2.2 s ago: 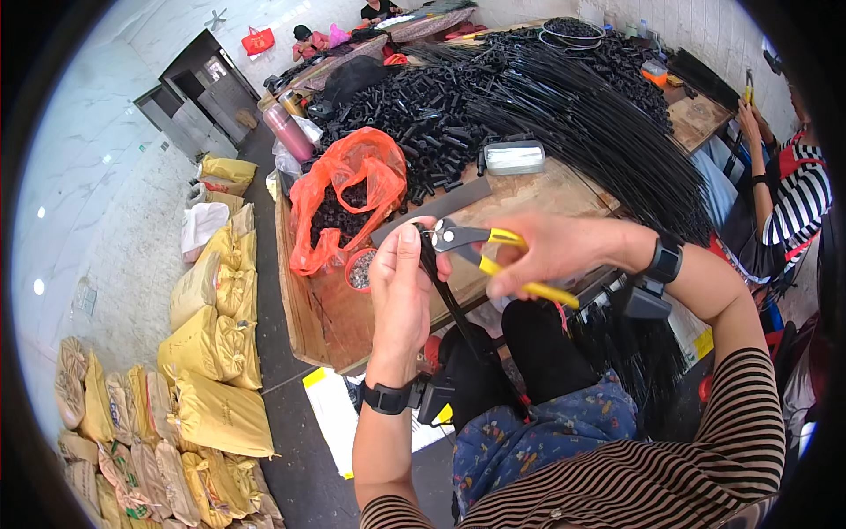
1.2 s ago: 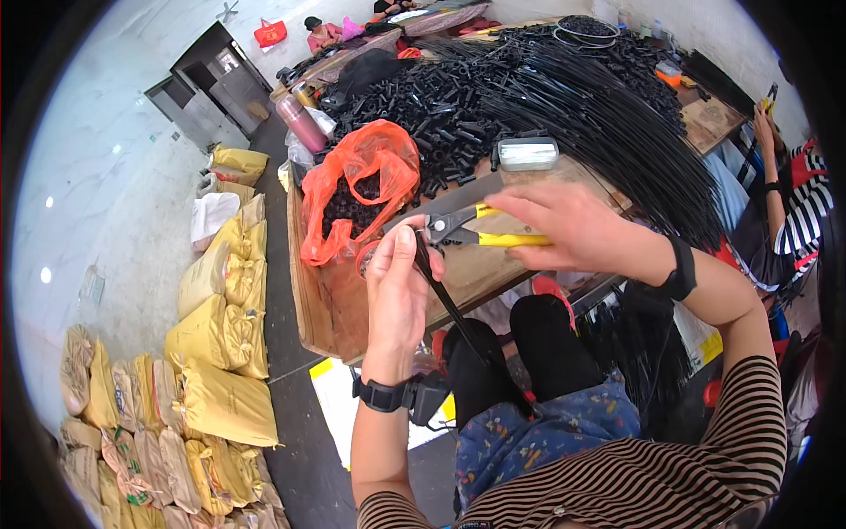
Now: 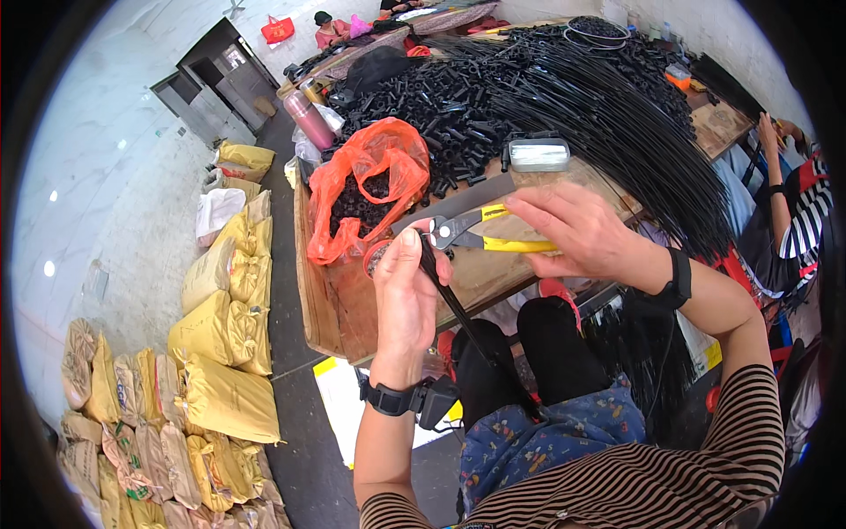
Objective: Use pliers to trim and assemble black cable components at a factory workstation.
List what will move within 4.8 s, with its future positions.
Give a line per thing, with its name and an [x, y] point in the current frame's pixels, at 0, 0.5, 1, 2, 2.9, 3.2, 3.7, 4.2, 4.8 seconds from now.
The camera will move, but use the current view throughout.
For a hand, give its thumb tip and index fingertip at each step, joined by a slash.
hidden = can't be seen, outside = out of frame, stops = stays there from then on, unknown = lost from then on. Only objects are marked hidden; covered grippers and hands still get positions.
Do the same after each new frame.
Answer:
yellow-handled pliers: [484, 229] [492, 254] [503, 252] [452, 284] [426, 298] [380, 245] [372, 235] [397, 208] [447, 190]
assembled bundle of black rods: [461, 317] [465, 320] [471, 321] [429, 344] [382, 378] [381, 376] [375, 360] [410, 336] [452, 315]
left hand: [402, 231]/[432, 222] [413, 233]/[447, 226] [427, 235]/[460, 228] [375, 270]/[410, 256] [305, 340]/[332, 320] [309, 340]/[337, 318] [321, 318]/[345, 299] [359, 274]/[385, 251] [399, 243]/[413, 223]
right hand: [528, 244]/[506, 197] [516, 251]/[497, 275] [529, 253]/[514, 273] [470, 289]/[480, 317] [438, 327]/[451, 318] [406, 256]/[404, 246] [389, 255]/[384, 241] [398, 273]/[387, 247] [445, 240]/[437, 212]

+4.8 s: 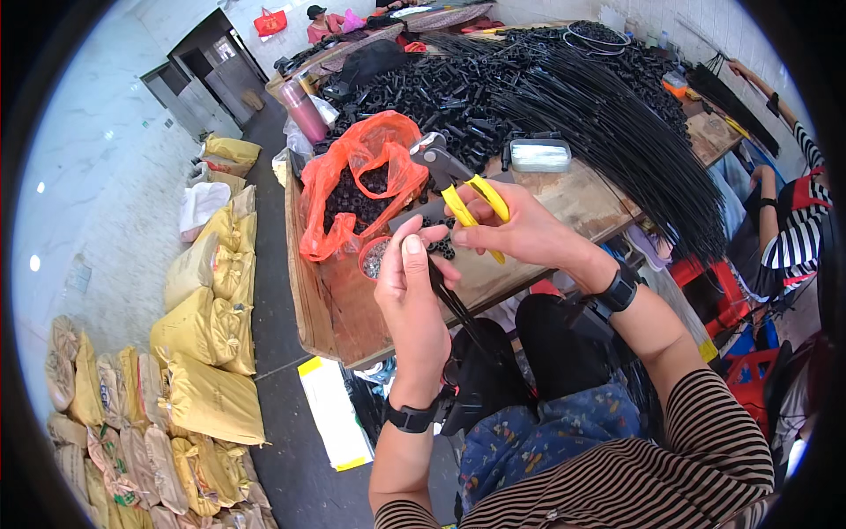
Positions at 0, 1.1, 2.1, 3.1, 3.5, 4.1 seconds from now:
yellow-handled pliers: [460, 186] [468, 179] [485, 188] [467, 214] [468, 231] [478, 213]
assembled bundle of black rods: [464, 317] [474, 317] [486, 322] stops
left hand: [411, 240]/[423, 219] [421, 238]/[448, 216] [439, 232]/[467, 205] [424, 244]/[455, 220] [440, 250]/[456, 225] [432, 246]/[457, 216]
right hand: [457, 238]/[448, 208] [456, 234]/[446, 202] [471, 241]/[460, 201] [466, 250]/[448, 218] [467, 251]/[450, 216] [474, 248]/[453, 210]

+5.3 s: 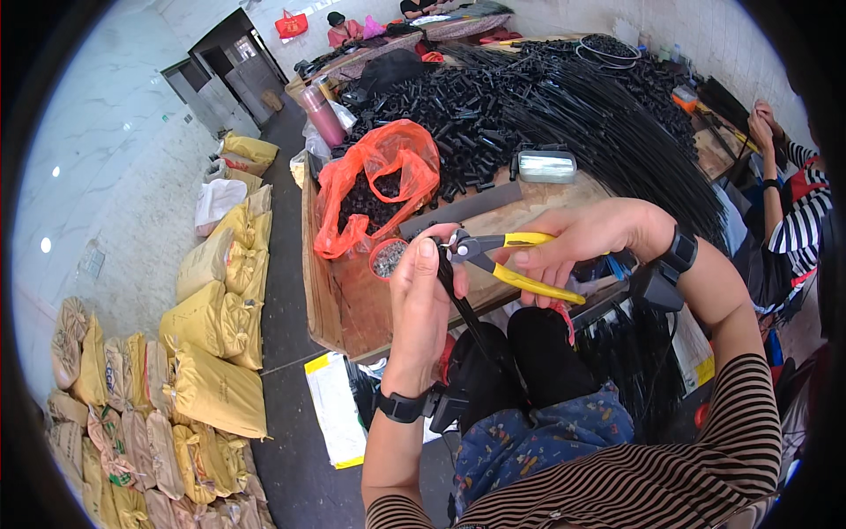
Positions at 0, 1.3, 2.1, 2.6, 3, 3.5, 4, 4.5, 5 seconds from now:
yellow-handled pliers: [500, 253] [523, 296] [513, 257] [519, 247] [517, 261] [508, 269] [519, 304] [485, 238] [470, 245]
assembled bundle of black rods: [472, 321] [463, 318] [479, 319] [479, 322] [477, 324] [472, 326] [467, 335] [454, 327] [459, 322]
left hand: [425, 240]/[456, 228] [397, 243]/[425, 227] [434, 236]/[466, 220] [438, 238]/[472, 223] [435, 242]/[471, 227] [426, 246]/[463, 232] [407, 250]/[440, 234] [383, 259]/[419, 240] [399, 245]/[430, 229]
right hand: [516, 258]/[498, 265] [521, 291]/[512, 311] [525, 267]/[509, 277] [526, 262]/[542, 275] [526, 266]/[544, 298] [514, 275]/[528, 307] [526, 315]/[532, 333] [495, 252]/[492, 237] [490, 253]/[476, 239]

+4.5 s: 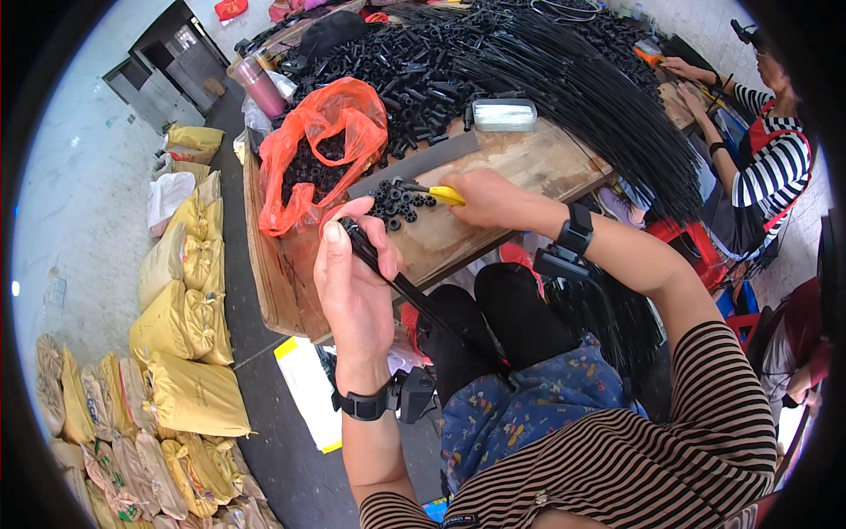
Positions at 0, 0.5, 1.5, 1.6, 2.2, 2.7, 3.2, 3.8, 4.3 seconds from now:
yellow-handled pliers: [440, 194] [425, 203] [448, 132] [439, 148] [444, 125] [440, 130] [443, 136] [431, 141] [471, 201]
assembled bundle of black rods: [416, 296] [422, 290] [451, 271] [452, 272] [444, 272] [445, 271] [450, 274] [446, 280] [440, 284]
left hand: [326, 229]/[366, 201] [343, 210]/[378, 187] [391, 176]/[421, 164] [391, 175]/[421, 164] [381, 180]/[410, 164] [389, 182]/[413, 159] [395, 180]/[415, 158] [384, 187]/[415, 162] [375, 188]/[408, 178]
right hand: [453, 209]/[448, 193] [448, 210]/[431, 197] [440, 164]/[443, 140] [438, 162]/[438, 131] [427, 172]/[418, 145] [423, 176]/[414, 150] [421, 186]/[415, 154] [424, 172]/[414, 172] [470, 209]/[477, 220]

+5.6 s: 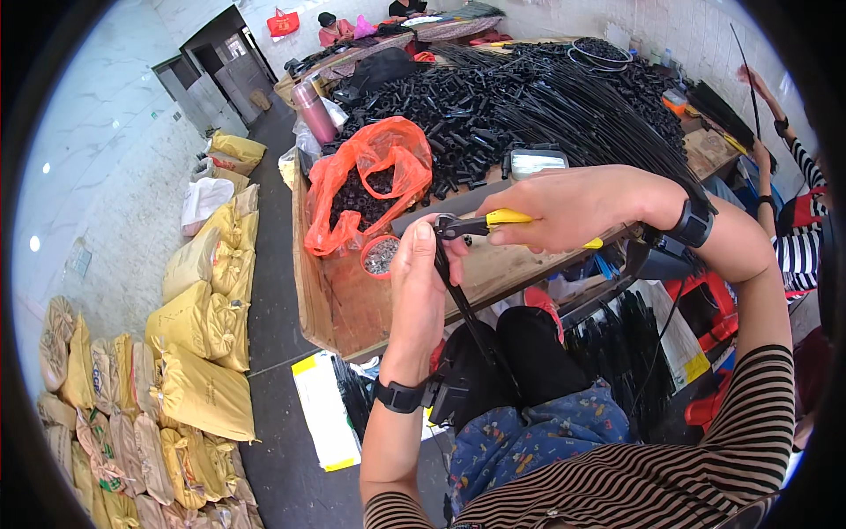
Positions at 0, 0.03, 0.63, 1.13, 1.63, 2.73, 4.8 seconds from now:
yellow-handled pliers: [497, 221] [497, 221] [494, 234] [490, 234] [493, 233] [483, 240] [450, 288]
assembled bundle of black rods: [467, 312] [466, 312] [464, 307] [463, 307] [461, 313] [457, 312] [319, 415]
left hand: [420, 224]/[452, 217] [419, 223]/[451, 216] [408, 224]/[443, 220] [411, 226]/[443, 223] [410, 226]/[438, 223] [394, 227]/[431, 222] [344, 440]/[331, 439]
right hand: [499, 244]/[493, 228] [497, 242]/[490, 228] [495, 248]/[502, 245] [493, 247]/[499, 250] [500, 250]/[510, 251] [482, 248]/[504, 259] unknown

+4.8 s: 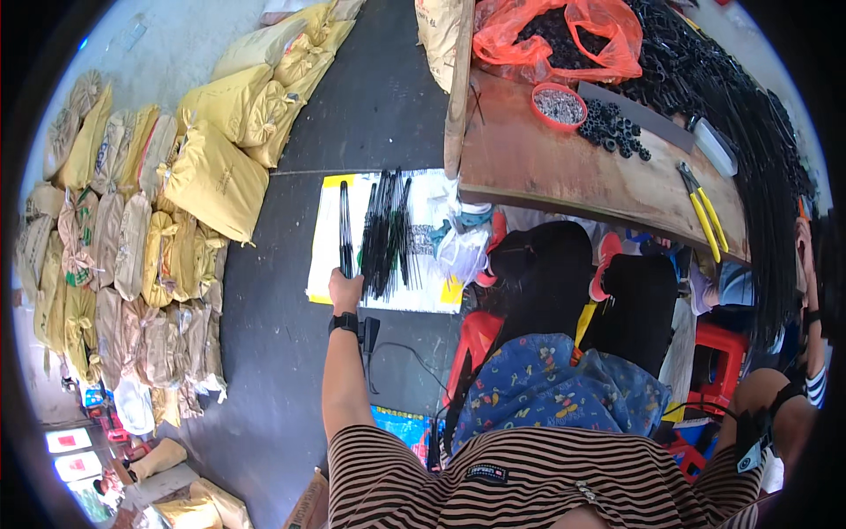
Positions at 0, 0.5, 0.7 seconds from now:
assembled bundle of black rods: [345, 238] [365, 225] hidden
left hand: [359, 276]/[344, 270] [368, 248]/[341, 234] [416, 269]/[396, 254]

